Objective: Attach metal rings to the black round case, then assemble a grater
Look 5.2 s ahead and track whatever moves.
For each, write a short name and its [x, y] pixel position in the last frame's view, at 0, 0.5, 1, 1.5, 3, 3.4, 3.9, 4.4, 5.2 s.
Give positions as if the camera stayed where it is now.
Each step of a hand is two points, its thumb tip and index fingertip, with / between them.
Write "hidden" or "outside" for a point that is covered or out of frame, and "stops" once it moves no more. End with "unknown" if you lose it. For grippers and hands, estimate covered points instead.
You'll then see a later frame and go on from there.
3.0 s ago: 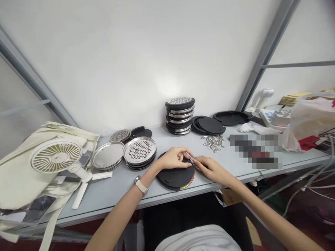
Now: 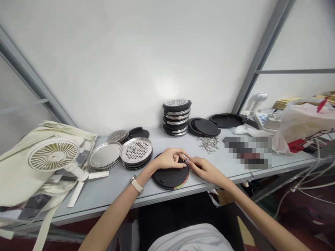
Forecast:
left hand: [187, 166]/[189, 158] [186, 166]/[188, 157] [186, 167]/[189, 163] [186, 168]/[188, 162] [186, 166]/[189, 163] [186, 166]/[188, 161] [187, 166]/[189, 166] [187, 166]/[188, 165] [187, 166]/[189, 157]

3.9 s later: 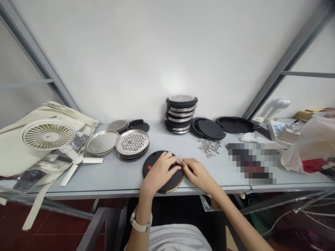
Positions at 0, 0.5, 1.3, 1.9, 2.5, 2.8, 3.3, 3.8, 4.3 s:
left hand: [180, 166]/[182, 166] [180, 167]/[181, 166] [179, 167]/[184, 157] [180, 166]/[186, 159] unknown

